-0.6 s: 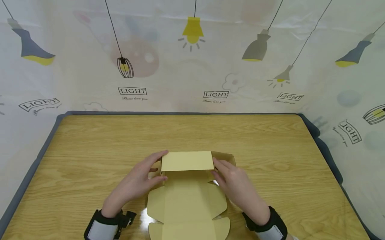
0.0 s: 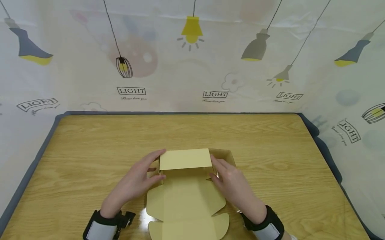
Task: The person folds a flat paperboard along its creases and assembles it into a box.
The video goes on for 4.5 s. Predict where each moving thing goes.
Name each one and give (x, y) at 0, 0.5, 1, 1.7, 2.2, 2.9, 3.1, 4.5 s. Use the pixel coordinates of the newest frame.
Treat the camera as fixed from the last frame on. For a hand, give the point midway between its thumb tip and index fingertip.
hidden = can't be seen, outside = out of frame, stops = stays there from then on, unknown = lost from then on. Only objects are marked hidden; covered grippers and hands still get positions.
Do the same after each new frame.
yellow paperboard box: (187, 187) (186, 187) (186, 186) (186, 186) (185, 186) (178, 190) stops
right hand: (209, 163) (210, 161) (209, 160) (208, 165) (218, 164) (219, 162) (218, 163) (213, 177)

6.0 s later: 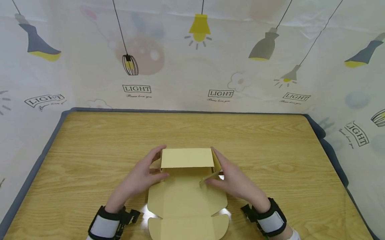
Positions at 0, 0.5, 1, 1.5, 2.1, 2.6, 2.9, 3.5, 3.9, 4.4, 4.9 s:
yellow paperboard box: (187, 187) (190, 187) (192, 187) (195, 189) (196, 190) (198, 191) (196, 192) (194, 191) (184, 182) (181, 176) (182, 176)
left hand: (169, 158) (172, 158) (174, 159) (176, 161) (177, 161) (179, 163) (177, 163) (176, 163) (165, 155) (159, 151) (159, 151)
right hand: (208, 161) (209, 160) (207, 161) (212, 159) (216, 159) (216, 161) (215, 165) (215, 164) (218, 163) (218, 178) (220, 188)

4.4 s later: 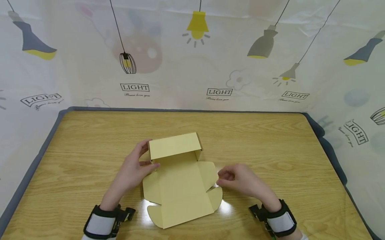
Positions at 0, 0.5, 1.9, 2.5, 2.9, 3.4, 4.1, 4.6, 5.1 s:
yellow paperboard box: (179, 175) (180, 175) (190, 174) (190, 172) (191, 169) (192, 169) (195, 173) stops
left hand: (158, 150) (158, 151) (168, 143) (166, 155) (169, 167) (161, 147) (170, 163) (172, 166) (163, 149)
right hand: (216, 177) (218, 188) (228, 191) (226, 167) (221, 153) (231, 165) (226, 149) (224, 140) (226, 160)

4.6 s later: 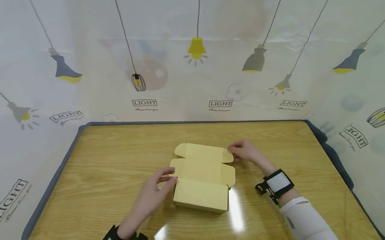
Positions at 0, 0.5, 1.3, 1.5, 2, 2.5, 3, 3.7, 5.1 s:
yellow paperboard box: (202, 179) (201, 179) (199, 171) (199, 166) (198, 157) (197, 157) (197, 159) (197, 158) (197, 162)
left hand: (177, 171) (170, 156) (171, 153) (170, 149) (171, 146) (170, 147) (169, 148) (173, 147) (177, 148)
right hand: (226, 147) (229, 166) (225, 157) (227, 152) (226, 145) (226, 148) (225, 148) (223, 148) (219, 147)

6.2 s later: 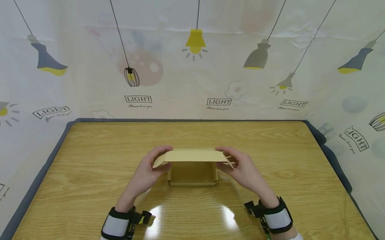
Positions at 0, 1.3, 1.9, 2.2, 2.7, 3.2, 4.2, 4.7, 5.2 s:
yellow paperboard box: (193, 166) (193, 166) (194, 167) (194, 168) (194, 170) (195, 171) (197, 179) stops
left hand: (173, 155) (181, 155) (183, 161) (185, 163) (188, 165) (188, 167) (190, 176) (177, 171) (178, 175)
right hand: (216, 156) (214, 153) (210, 158) (208, 159) (206, 163) (206, 166) (208, 174) (218, 171) (217, 174)

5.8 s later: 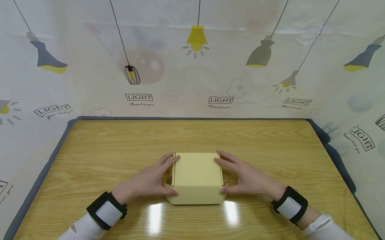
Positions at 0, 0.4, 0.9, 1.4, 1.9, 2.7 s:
yellow paperboard box: (197, 177) (197, 175) (196, 178) (195, 173) (196, 166) (197, 158)
left hand: (181, 171) (180, 171) (180, 172) (179, 162) (179, 153) (175, 140)
right hand: (217, 172) (215, 172) (216, 172) (215, 163) (215, 153) (217, 142)

